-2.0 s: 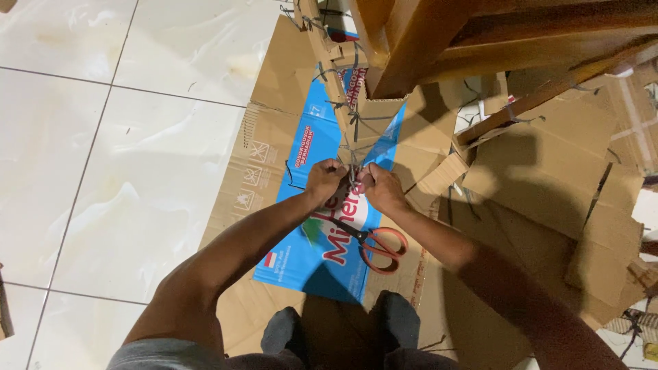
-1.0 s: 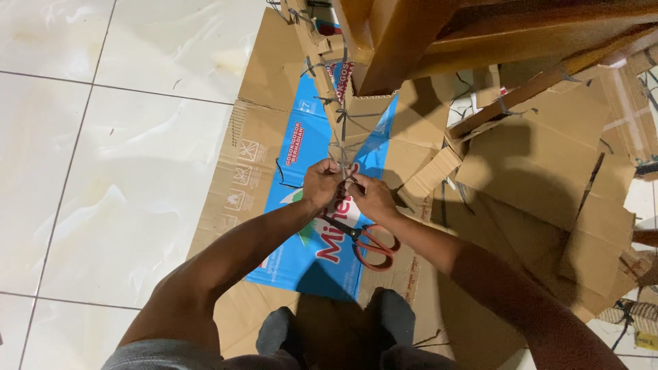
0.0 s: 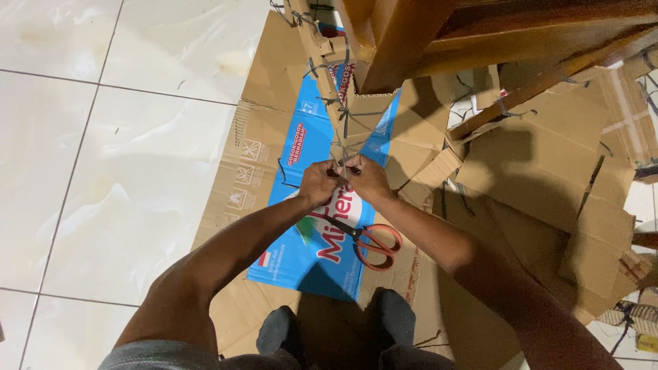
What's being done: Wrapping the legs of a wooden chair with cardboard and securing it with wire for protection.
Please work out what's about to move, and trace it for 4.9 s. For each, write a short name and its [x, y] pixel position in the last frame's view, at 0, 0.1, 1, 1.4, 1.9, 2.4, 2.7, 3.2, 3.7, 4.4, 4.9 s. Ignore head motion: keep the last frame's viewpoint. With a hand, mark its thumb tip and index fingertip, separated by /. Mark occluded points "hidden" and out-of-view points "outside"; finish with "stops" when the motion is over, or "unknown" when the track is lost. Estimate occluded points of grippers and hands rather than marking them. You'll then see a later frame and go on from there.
left hand: [344, 177]/[341, 177] [344, 180]/[342, 178] [342, 173]/[343, 171] [342, 177]/[343, 171] [341, 175]/[344, 173] [339, 178]/[336, 176] [331, 178]/[330, 173] [328, 168]/[328, 168] [330, 166]/[331, 162] [339, 184]/[338, 184] [340, 185]/[343, 182]
right hand: [341, 170]/[344, 166] [342, 171]/[343, 167] [351, 167]/[349, 169] [353, 170]/[348, 167] [352, 178]/[346, 168] [353, 172]/[351, 168] [343, 175]/[342, 173] [337, 171]/[341, 178] [349, 179]/[349, 173] [355, 169]/[352, 171] [352, 169]/[360, 177]

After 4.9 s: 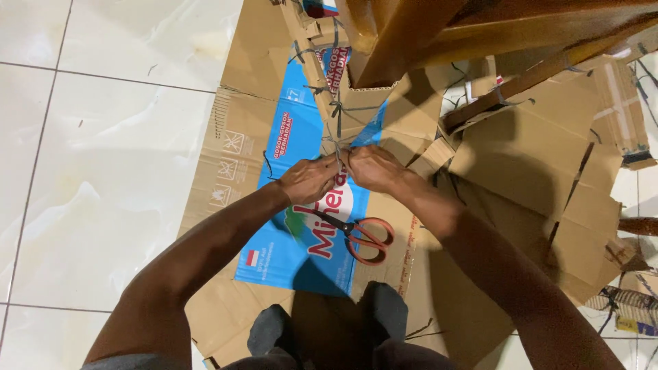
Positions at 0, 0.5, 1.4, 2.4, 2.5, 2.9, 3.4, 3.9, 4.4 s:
gray tying string: [340, 157] [338, 164] [334, 171] [339, 160] stops
left hand: [333, 179]/[336, 176] [332, 177]/[337, 169] [325, 173]/[325, 180] [325, 162]/[327, 168] [326, 162]/[327, 168] [326, 164]/[329, 172] [329, 177]/[330, 176] [316, 178]/[320, 172] [317, 162]/[319, 165]
right hand: [345, 162]/[353, 169] [343, 172]/[349, 173] [333, 176]/[335, 173] [339, 168]/[343, 171] [339, 168]/[343, 169] [335, 170]/[336, 171] [344, 170]/[339, 170] [339, 170]/[343, 173] [351, 165]/[350, 163]

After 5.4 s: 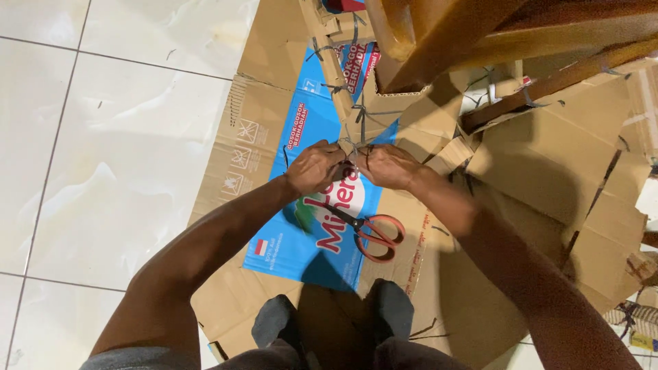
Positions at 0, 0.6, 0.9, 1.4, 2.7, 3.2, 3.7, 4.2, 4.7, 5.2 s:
right hand: [358, 165]/[368, 167] [353, 162]/[361, 167] [359, 161]/[357, 165] [360, 161]/[355, 158] [352, 161]/[350, 155] [348, 164]/[347, 159] [352, 163]/[350, 158] [353, 166]/[351, 163] [353, 162]/[357, 164] [353, 165]/[351, 162]

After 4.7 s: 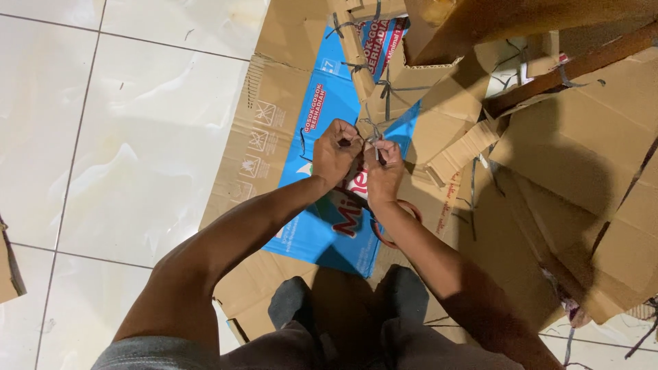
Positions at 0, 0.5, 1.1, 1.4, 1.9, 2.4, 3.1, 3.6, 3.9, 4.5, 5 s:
left hand: [359, 141]/[353, 137] [359, 142]/[352, 138] [345, 159]/[349, 147] [349, 148]/[353, 145] [361, 143]/[364, 142] [360, 141]/[360, 141] [358, 143]/[359, 142] [357, 141]/[357, 140] [358, 143]/[357, 140] [362, 147]/[363, 149] [363, 143]/[360, 148]

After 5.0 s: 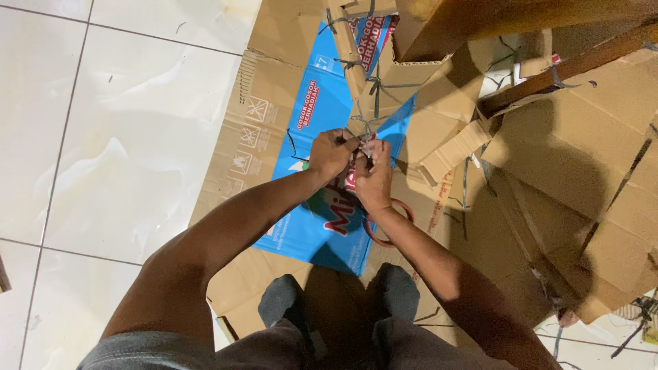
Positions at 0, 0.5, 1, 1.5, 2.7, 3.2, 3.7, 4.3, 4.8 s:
wooden chair: [485, 17] [485, 17] [485, 17] [485, 17] [485, 17] outside outside outside outside
left hand: [357, 141]/[354, 147] [358, 141]/[356, 144] [349, 140]/[350, 138] [345, 136]/[345, 138] [356, 125]/[355, 122] [382, 117]/[364, 86] [391, 113]/[365, 86] [386, 117]/[348, 82] [387, 108]/[351, 73]
right hand: [363, 154]/[368, 146] [361, 158]/[365, 154] [361, 163]/[362, 158] [358, 172]/[358, 167] [421, 177]/[420, 168] [503, 129]/[505, 121] [503, 120]/[509, 118] [537, 86]/[566, 63] [521, 62]/[547, 56]

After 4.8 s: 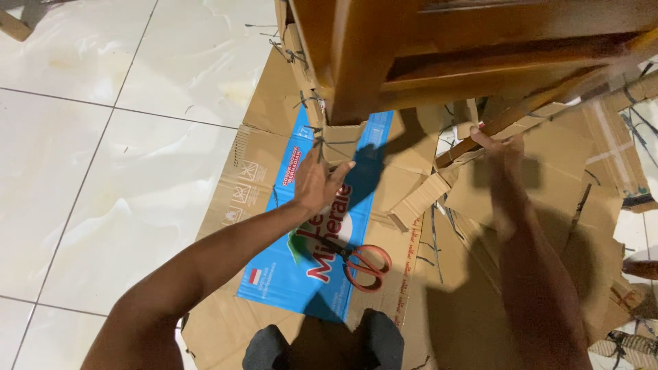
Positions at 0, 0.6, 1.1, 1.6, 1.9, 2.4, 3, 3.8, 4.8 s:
wooden chair: [442, 60] [429, 42] [384, 46] [351, 41] [342, 45] [321, 41] [330, 27] [401, 44] [373, 57]
flattened cardboard box with blue label: [305, 211] [305, 211] [305, 211] [305, 211] [305, 211] [305, 211] [305, 211] [338, 191] [323, 196]
left hand: [354, 164]/[326, 139] [346, 138]/[328, 107] [294, 125]/[278, 100] [266, 106]/[242, 96] [263, 110]/[238, 99] [234, 98]/[201, 81] [239, 100]/[214, 68] [434, 224]/[410, 200] [420, 246]/[409, 219]
right hand: [458, 127]/[479, 123] [475, 126]/[499, 115] [429, 138]/[449, 134] [398, 136]/[426, 127] [397, 145]/[432, 131] [372, 157]/[403, 152] [361, 173]/[368, 175] [434, 169]/[423, 141] [423, 167]/[421, 147]

